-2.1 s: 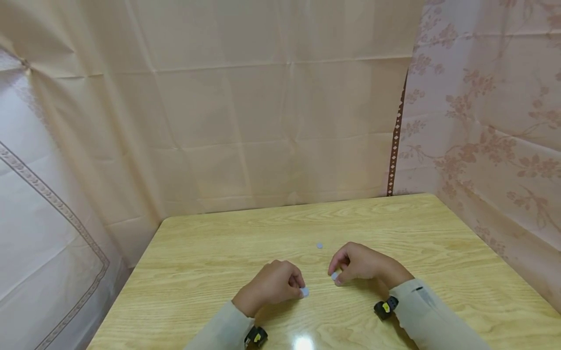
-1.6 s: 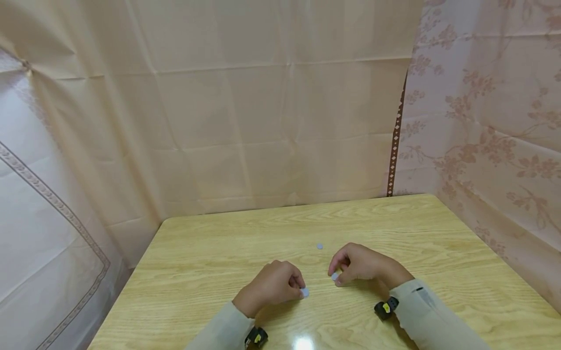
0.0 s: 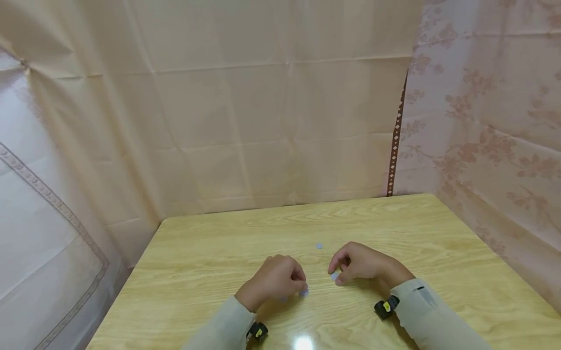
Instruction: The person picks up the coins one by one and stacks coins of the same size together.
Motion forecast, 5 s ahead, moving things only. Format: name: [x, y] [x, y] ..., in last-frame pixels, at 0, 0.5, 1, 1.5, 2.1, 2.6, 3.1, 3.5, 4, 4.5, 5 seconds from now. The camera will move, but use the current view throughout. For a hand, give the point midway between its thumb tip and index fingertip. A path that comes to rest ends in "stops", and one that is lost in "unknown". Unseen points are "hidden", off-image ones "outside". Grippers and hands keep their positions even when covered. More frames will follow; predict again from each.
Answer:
left hand: [308, 288] [305, 274] [308, 257] [310, 250] [321, 249] [323, 250] [322, 251] [325, 254] [330, 253] [326, 248] [323, 255]

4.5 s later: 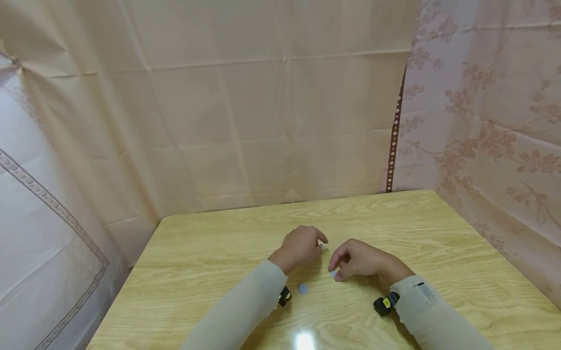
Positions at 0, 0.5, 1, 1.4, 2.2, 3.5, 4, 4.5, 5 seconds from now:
small silver coin: hidden [319, 252] [323, 259] [326, 266] [331, 273] stops
left hand: [324, 246] [321, 253] [324, 262] [328, 270] [331, 276] stops

